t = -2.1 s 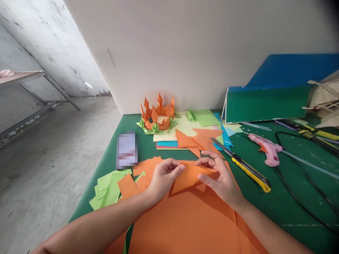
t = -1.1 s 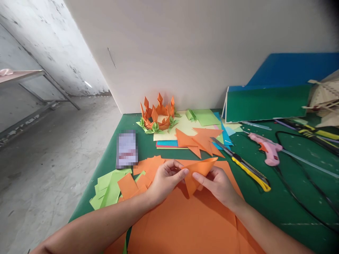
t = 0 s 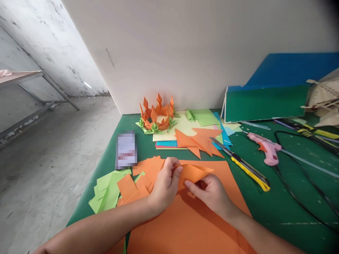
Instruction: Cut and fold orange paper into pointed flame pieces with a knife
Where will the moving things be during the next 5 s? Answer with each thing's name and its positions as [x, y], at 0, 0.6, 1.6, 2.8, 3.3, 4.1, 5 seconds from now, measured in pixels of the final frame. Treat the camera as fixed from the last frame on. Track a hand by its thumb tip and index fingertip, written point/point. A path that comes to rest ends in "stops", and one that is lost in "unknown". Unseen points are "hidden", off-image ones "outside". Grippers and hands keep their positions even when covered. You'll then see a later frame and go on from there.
orange origami paper piece: [192, 174] [191, 174] [192, 171] [194, 162] [197, 159] [194, 159] [195, 166]
left hand: [178, 166]/[178, 170] [180, 168]/[180, 168] [175, 162]/[176, 165] [180, 161]/[172, 156] [175, 157]/[173, 155] [180, 161]/[176, 157] [185, 166]/[186, 163]
right hand: [185, 181]/[185, 185] [184, 180]/[187, 186] [215, 158]/[209, 161] [206, 161]/[212, 171] [210, 158]/[216, 168] [203, 162]/[203, 147] [203, 167]/[199, 163]

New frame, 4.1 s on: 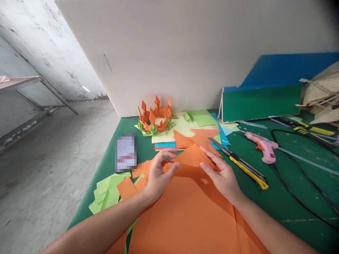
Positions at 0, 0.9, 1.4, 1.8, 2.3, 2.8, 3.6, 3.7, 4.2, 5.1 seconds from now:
orange origami paper piece: [192, 160] [193, 167] [193, 168] [192, 170] [191, 173] [191, 175] [192, 185] [192, 185] [193, 183] [191, 179]
left hand: [178, 163]/[175, 158] [183, 167]/[184, 164] [184, 168]/[183, 165] [187, 169]/[185, 166] [186, 172]/[186, 173] [186, 175]/[187, 176] [189, 176]/[189, 180] [189, 177]/[190, 179] [191, 178]/[190, 178] [189, 170]/[187, 167]
right hand: [201, 163]/[201, 148] [201, 168]/[197, 164] [200, 170]/[197, 163] [197, 170]/[197, 166] [194, 174]/[192, 170] [194, 173]/[192, 174] [195, 177]/[194, 180] [195, 177]/[194, 181] [196, 176]/[195, 180] [197, 167]/[195, 170]

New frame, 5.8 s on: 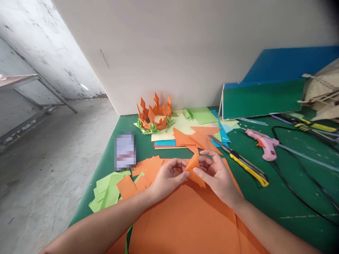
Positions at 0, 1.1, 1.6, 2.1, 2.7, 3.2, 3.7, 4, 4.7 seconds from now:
orange origami paper piece: [194, 170] [190, 169] [189, 170] [187, 175] [184, 177] [191, 168] [190, 167] [189, 168] [187, 165]
left hand: [192, 171]/[187, 168] [191, 174]/[188, 173] [191, 173]/[186, 172] [184, 165]/[182, 167] [180, 163]/[177, 171] [191, 172]/[184, 174] [190, 172]/[183, 175] [189, 171]/[182, 174] [186, 167]/[183, 163]
right hand: [195, 167]/[201, 155] [192, 172]/[194, 175] [193, 171]/[194, 177] [191, 172]/[192, 176] [188, 175]/[192, 181] [194, 168]/[196, 174] [192, 169]/[197, 176] [191, 171]/[192, 177] [189, 174]/[195, 180]

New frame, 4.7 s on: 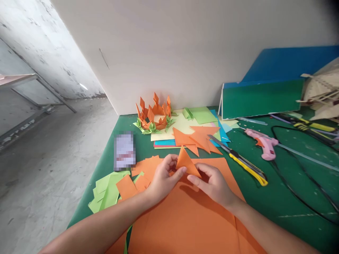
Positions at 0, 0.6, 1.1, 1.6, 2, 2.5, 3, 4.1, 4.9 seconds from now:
orange origami paper piece: [186, 164] [184, 164] [190, 178] [185, 179] [187, 171] [188, 170] [188, 171] stops
left hand: [186, 167]/[183, 163] [185, 165]/[180, 161] [192, 175]/[188, 178] [188, 166]/[180, 176] [182, 159]/[177, 167] [188, 164]/[186, 164] [188, 164]/[187, 164] [187, 170]/[190, 168] [187, 169]/[190, 168]
right hand: [189, 173]/[195, 179] [195, 173]/[205, 187] [192, 172]/[196, 178] [192, 172]/[197, 180] [195, 169]/[202, 180] [193, 172]/[192, 165] [194, 171]/[193, 167] [197, 168]/[195, 166] [197, 169]/[195, 169]

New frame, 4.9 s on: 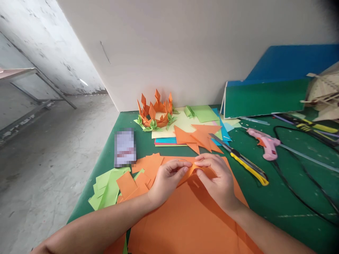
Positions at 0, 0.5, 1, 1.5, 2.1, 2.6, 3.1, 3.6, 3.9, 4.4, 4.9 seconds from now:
orange origami paper piece: [191, 171] [191, 172] [193, 171] [193, 171] [190, 173] [192, 172] [191, 172] [190, 171] [189, 170] [186, 171] [184, 169]
left hand: [188, 167]/[191, 166] [190, 167]/[192, 166] [194, 172]/[191, 166] [193, 172]/[190, 164] [190, 167]/[188, 166] [191, 171]/[189, 168] [194, 174]/[191, 166] [194, 174]/[190, 165] [193, 172]/[190, 166] [191, 167]/[189, 164] [191, 169]/[188, 164]
right hand: [199, 167]/[196, 167] [200, 167]/[196, 166] [198, 167]/[195, 167] [195, 166]/[193, 165] [197, 168]/[195, 168] [195, 167]/[193, 168] [195, 167]/[193, 169] [195, 168]/[191, 169] [195, 168]/[190, 169] [195, 169]/[187, 167] [194, 171]/[185, 166]

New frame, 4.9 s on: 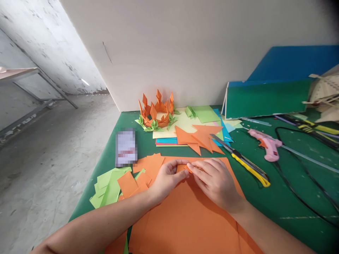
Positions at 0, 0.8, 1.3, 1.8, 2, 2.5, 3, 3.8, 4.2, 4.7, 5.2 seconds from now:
orange origami paper piece: [185, 169] [184, 169] [185, 169] [185, 173] [189, 172] [190, 176] [191, 176] [193, 174] [194, 180] [194, 174] [193, 172]
left hand: [193, 170]/[189, 164] [192, 169]/[190, 163] [192, 169]/[189, 163] [189, 167]/[188, 163] [191, 169]/[188, 165] [195, 173]/[190, 170] [197, 175]/[189, 171] [194, 170]/[183, 168] [194, 171]/[188, 173] [191, 168]/[188, 170] [143, 138]/[136, 132]
right hand: [195, 171]/[186, 166] [196, 173]/[185, 165] [196, 173]/[186, 166] [196, 174]/[186, 167] [199, 172]/[191, 166] [195, 170]/[201, 177] [195, 169]/[200, 179] [194, 167]/[200, 174] [195, 170]/[201, 178] [193, 169]/[197, 173] [196, 168]/[199, 172]

